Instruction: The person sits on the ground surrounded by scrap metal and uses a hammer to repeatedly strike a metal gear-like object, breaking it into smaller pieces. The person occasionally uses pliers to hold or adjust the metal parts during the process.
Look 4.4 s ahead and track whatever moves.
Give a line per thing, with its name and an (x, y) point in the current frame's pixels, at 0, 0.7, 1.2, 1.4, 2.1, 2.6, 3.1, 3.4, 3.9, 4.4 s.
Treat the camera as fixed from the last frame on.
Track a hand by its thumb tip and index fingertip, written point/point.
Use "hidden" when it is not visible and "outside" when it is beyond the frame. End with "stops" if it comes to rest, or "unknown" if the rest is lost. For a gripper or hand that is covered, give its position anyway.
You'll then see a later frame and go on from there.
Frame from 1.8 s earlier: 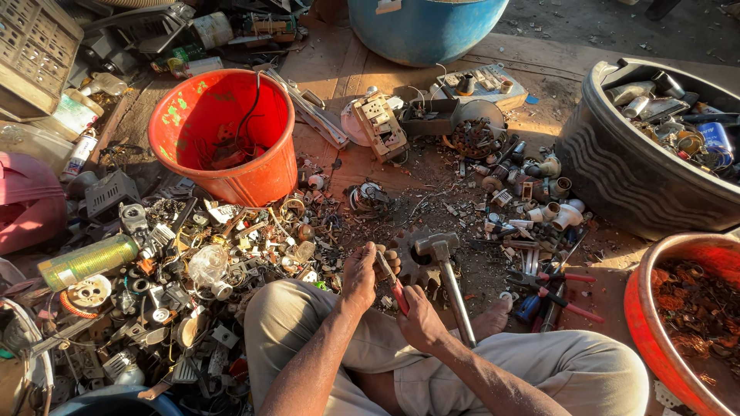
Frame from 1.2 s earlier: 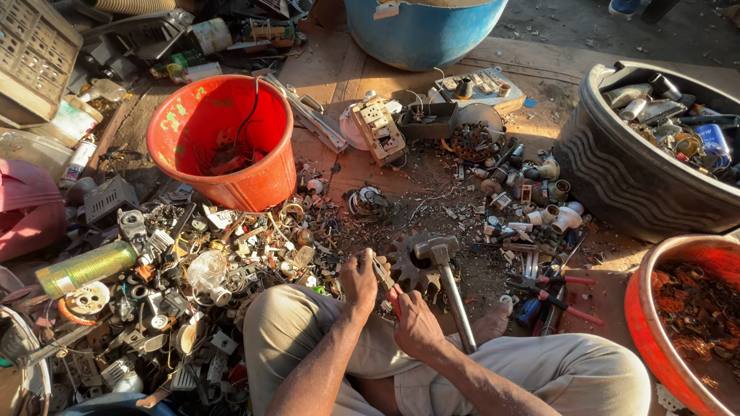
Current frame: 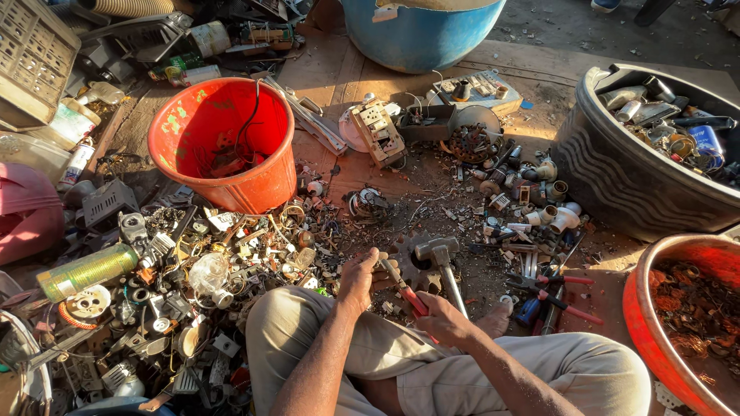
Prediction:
red-handled pliers: (407, 294) (407, 296) (402, 292) (401, 291) (407, 308) (420, 316) stops
steel-handled hammer: (450, 280) (450, 280) (450, 280) (450, 280) (450, 280) (450, 284) (447, 261) (430, 275) (453, 267) (446, 265)
small metal scrap part: (380, 257) (381, 263) (377, 262) (375, 263) (366, 251) (399, 253) hidden hidden hidden (396, 248)
left hand: (373, 249)/(385, 255) (381, 253)/(387, 262) (374, 251)/(379, 261) (369, 254)/(376, 262) (373, 248)/(378, 253) (399, 258)/(394, 252) (372, 234)/(376, 243) (359, 235)/(362, 239) (371, 237)/(386, 247) (383, 240)/(392, 256)
right hand: (417, 324)/(415, 314) (413, 319)/(420, 304) (409, 307)/(412, 287) (404, 300)/(410, 288) (407, 323)/(414, 298) (441, 286)/(448, 291) (442, 272)/(449, 265) (425, 279)/(436, 268) (436, 270)/(443, 255) (439, 272)/(443, 262)

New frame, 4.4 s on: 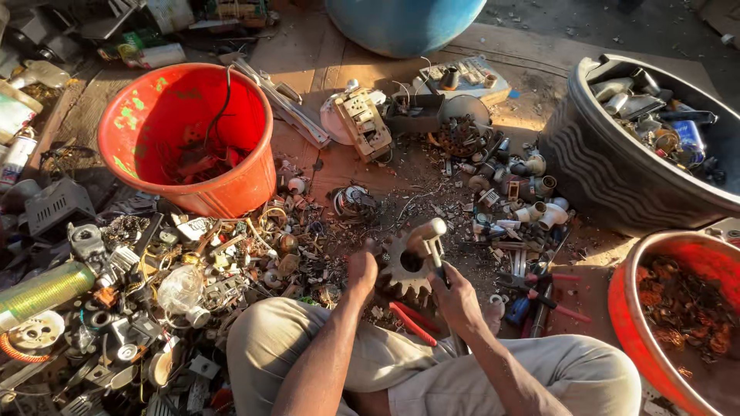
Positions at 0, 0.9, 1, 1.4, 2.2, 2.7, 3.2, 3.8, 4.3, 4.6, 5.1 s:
steel-handled hammer: (438, 269) (433, 299) stops
small metal scrap part: (383, 247) (416, 275) (418, 277) (422, 277) (424, 276) (421, 277) (418, 274) hidden hidden hidden hidden
left hand: (369, 240)/(378, 256) (408, 270)/(414, 263) (413, 274)/(418, 267) (416, 276)/(420, 270) (415, 277)/(419, 271) (417, 283)/(419, 272) (411, 267)/(412, 263) (380, 264)/(372, 257) (380, 264)/(371, 256) (384, 263)/(374, 251) (379, 257)/(370, 243)
right hand: (432, 278)/(435, 266) (426, 283)/(424, 280) (423, 283)/(419, 284) (427, 279)/(422, 282) (431, 275)/(427, 278) (430, 276)/(431, 273) (423, 278)/(420, 275) (638, 191)/(624, 190) (494, 250)/(494, 244) (543, 229)/(543, 227) (479, 242)/(475, 236)

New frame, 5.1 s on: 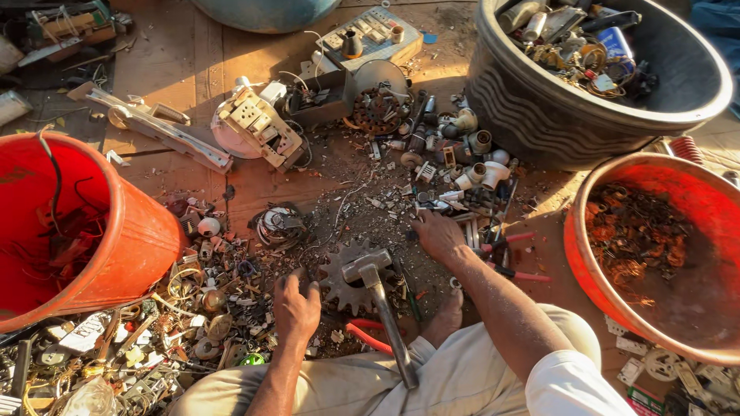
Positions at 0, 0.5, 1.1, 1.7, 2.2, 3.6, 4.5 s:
small dark metal fitting: hidden hidden hidden hidden hidden (335, 275) (367, 297)
left hand: (313, 285)/(300, 272) (317, 282)/(305, 270) (321, 281)/(310, 269) (321, 281)/(310, 269) (318, 280)/(309, 269) (328, 280)/(332, 270) (358, 306)/(364, 294)
right hand: (420, 229)/(415, 223) (437, 236)/(434, 237) (430, 214)/(422, 210) (398, 220)/(383, 205) (405, 191)/(402, 181) (341, 270)/(340, 274) (369, 298)/(364, 305)

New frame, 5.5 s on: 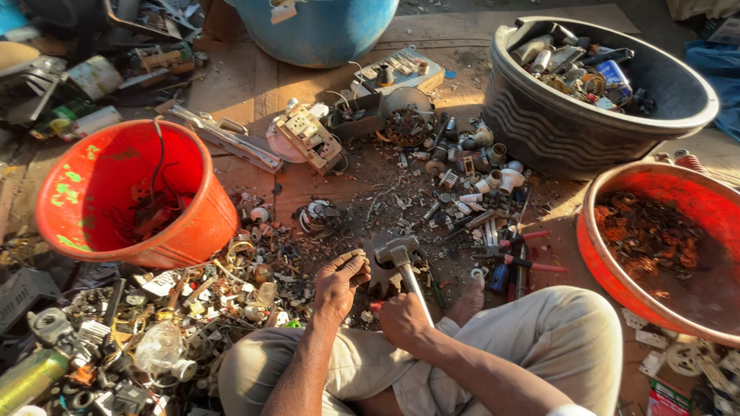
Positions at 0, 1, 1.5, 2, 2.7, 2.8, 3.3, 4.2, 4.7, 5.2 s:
red-handled pliers: (379, 307) (368, 285) (372, 284) (375, 279) (376, 279) (374, 283) (377, 286) (383, 314) stops
steel-handled hammer: (410, 280) (410, 280) (410, 280) (410, 280) (410, 280) (410, 280) (410, 280) (403, 284) (405, 277) (390, 285)
small dark metal fitting: (358, 258) (338, 251) (340, 254) (345, 246) (346, 247) (345, 247) hidden hidden hidden hidden
left hand: (357, 258)/(361, 252) (330, 251)/(333, 248) (333, 252)/(337, 249) (339, 248)/(345, 244) (340, 253)/(342, 242) (340, 252)/(341, 243) (322, 254)/(319, 243) (354, 266)/(355, 263) (316, 239)/(327, 251) (306, 241)/(318, 253)
right hand: (389, 323)/(395, 322) (375, 311)/(372, 292) (382, 310)/(386, 300) (383, 308)/(379, 285) (388, 311)/(383, 294) (387, 312)/(383, 301) (385, 318)/(381, 316) (395, 293)/(401, 278) (396, 274)/(400, 284) (387, 290)/(391, 269)

